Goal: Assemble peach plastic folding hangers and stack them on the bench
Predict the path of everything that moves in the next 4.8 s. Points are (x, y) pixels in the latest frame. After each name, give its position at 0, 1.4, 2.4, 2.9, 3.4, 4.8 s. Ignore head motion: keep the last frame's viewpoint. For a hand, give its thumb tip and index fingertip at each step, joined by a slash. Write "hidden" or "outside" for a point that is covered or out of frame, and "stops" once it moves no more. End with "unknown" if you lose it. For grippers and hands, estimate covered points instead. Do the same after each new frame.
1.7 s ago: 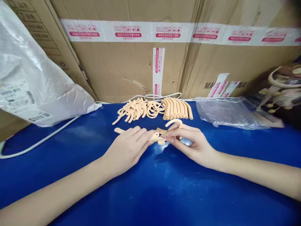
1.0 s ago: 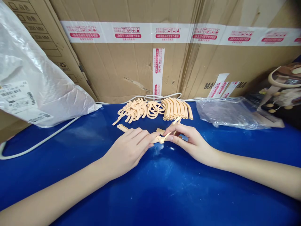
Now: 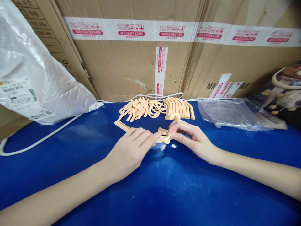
large peach hanger hook: (177, 119) (176, 121) (175, 123) (176, 124) (177, 124) (183, 124)
left hand: (150, 143)/(161, 133) (156, 149)/(166, 140) (154, 148)/(166, 138) (155, 147)/(166, 139) (155, 148)/(165, 139) (153, 146)/(164, 139)

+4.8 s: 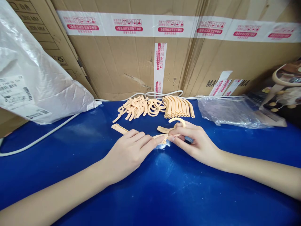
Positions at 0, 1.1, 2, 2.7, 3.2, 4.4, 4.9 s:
large peach hanger hook: (182, 123) (180, 128) (151, 120) (151, 121) (152, 122) stops
peach curved hanger arm: (136, 136) (134, 138) (132, 159) (130, 160) (129, 161) (128, 166) (129, 166)
peach curved hanger arm: hidden (166, 135) (159, 128) (158, 141) (165, 150) (171, 166) (174, 155)
left hand: (152, 145)/(163, 138) (157, 146)/(156, 145) (152, 137)/(155, 129) (150, 131)/(154, 136) (152, 132)/(158, 138) (156, 137)/(159, 144) (155, 136)/(160, 138)
right hand: (170, 139)/(166, 137) (169, 146)/(163, 144) (164, 150)/(156, 138) (165, 146)/(157, 135) (171, 146)/(163, 149) (170, 185)/(171, 160) (171, 144)/(167, 144)

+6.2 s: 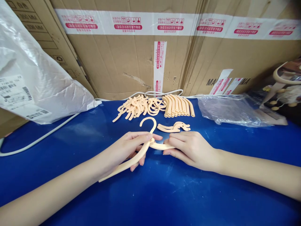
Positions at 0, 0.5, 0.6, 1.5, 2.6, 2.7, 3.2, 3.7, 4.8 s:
large peach hanger hook: (154, 123) (152, 121) (152, 121) (158, 126) (156, 126) (156, 125) (157, 127) (165, 132) (162, 131)
peach curved hanger arm: (128, 164) (127, 161) (128, 162) (129, 165) (129, 164) (128, 163) (129, 158) (130, 152) (131, 152)
peach curved hanger arm: (174, 147) (172, 145) (172, 144) (175, 144) (175, 151) (174, 150) (175, 147) (172, 140) (166, 131)
left hand: (155, 135)/(161, 137) (153, 131)/(162, 138) (153, 132)/(161, 139) (157, 137)/(164, 142) (156, 141)/(160, 144) (155, 141)/(160, 143) (155, 142)/(155, 151) (154, 155)/(161, 145) (157, 156)/(159, 149)
right hand: (165, 153)/(169, 150) (167, 149)/(160, 144) (167, 146)/(161, 145) (166, 149)/(170, 146) (166, 156)/(171, 153) (166, 155)/(172, 153) (164, 154)/(170, 151) (162, 154)/(169, 142) (165, 146)/(163, 144)

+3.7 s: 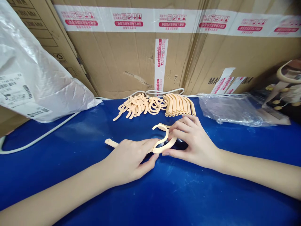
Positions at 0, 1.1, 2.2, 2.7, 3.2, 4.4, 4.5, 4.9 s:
large peach hanger hook: (166, 131) (163, 129) (167, 125) (166, 133) (172, 125) (170, 126) (170, 126) (172, 122)
peach curved hanger arm: (131, 151) (131, 151) (160, 158) (169, 159) (175, 147) (173, 144) (176, 148) (176, 143)
peach curved hanger arm: (174, 139) (167, 129) (170, 118) (171, 125) (173, 117) (174, 121) (174, 121) (175, 117)
small peach hook clip: (176, 124) (176, 124) (176, 124) (166, 144) (159, 129) (143, 127) stops
small peach hook clip: (178, 128) (178, 128) (178, 128) (171, 146) (162, 133) (149, 128) (149, 128) (152, 131)
left hand: (155, 154)/(162, 144) (158, 155)/(160, 148) (160, 162)/(164, 155) (162, 166)/(170, 157) (162, 159)/(163, 141) (141, 138)/(148, 131) stops
right hand: (163, 153)/(170, 141) (166, 145)/(164, 143) (177, 127)/(173, 126) (173, 130)/(169, 132) (179, 122)/(174, 123) (168, 160)/(167, 145) (168, 158)/(164, 147) (170, 151)/(167, 146)

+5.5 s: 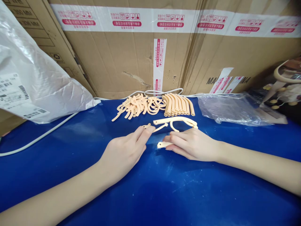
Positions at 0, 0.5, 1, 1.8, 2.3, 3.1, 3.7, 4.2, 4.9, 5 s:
peach curved hanger arm: (175, 119) (177, 121) (176, 119) (176, 117) (176, 117) (175, 118) (174, 119) (171, 124) (172, 121) (173, 121)
small peach hook clip: (155, 131) (157, 141) (152, 147) (149, 147) (149, 154) (150, 144) (152, 146) (152, 150) stops
left hand: (143, 138)/(153, 129) (142, 140)/(154, 133) (142, 142)/(149, 143) (143, 143)/(147, 142) (160, 157)/(143, 156) (150, 147)/(155, 146) (151, 148)/(155, 148) (157, 153)/(150, 153) stops
right hand: (169, 149)/(166, 143) (170, 145)/(167, 141) (168, 143)/(163, 138) (169, 147)/(161, 139) (169, 147)/(160, 139) (170, 150)/(159, 140) (170, 151)/(161, 142) (169, 155)/(159, 144) (168, 154)/(164, 148) (167, 154)/(164, 147)

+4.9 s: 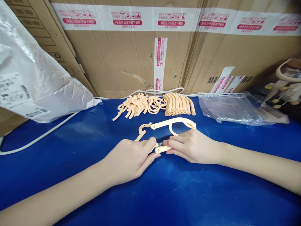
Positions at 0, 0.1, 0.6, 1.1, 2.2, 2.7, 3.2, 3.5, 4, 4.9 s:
left hand: (157, 152)/(151, 153) (157, 152)/(150, 152) (157, 152)/(150, 153) (156, 152)/(149, 152) (154, 152)/(149, 154) (154, 151)/(147, 155) (157, 149)/(147, 154) (156, 148)/(147, 154) (153, 149)/(147, 151) (155, 150)/(144, 152)

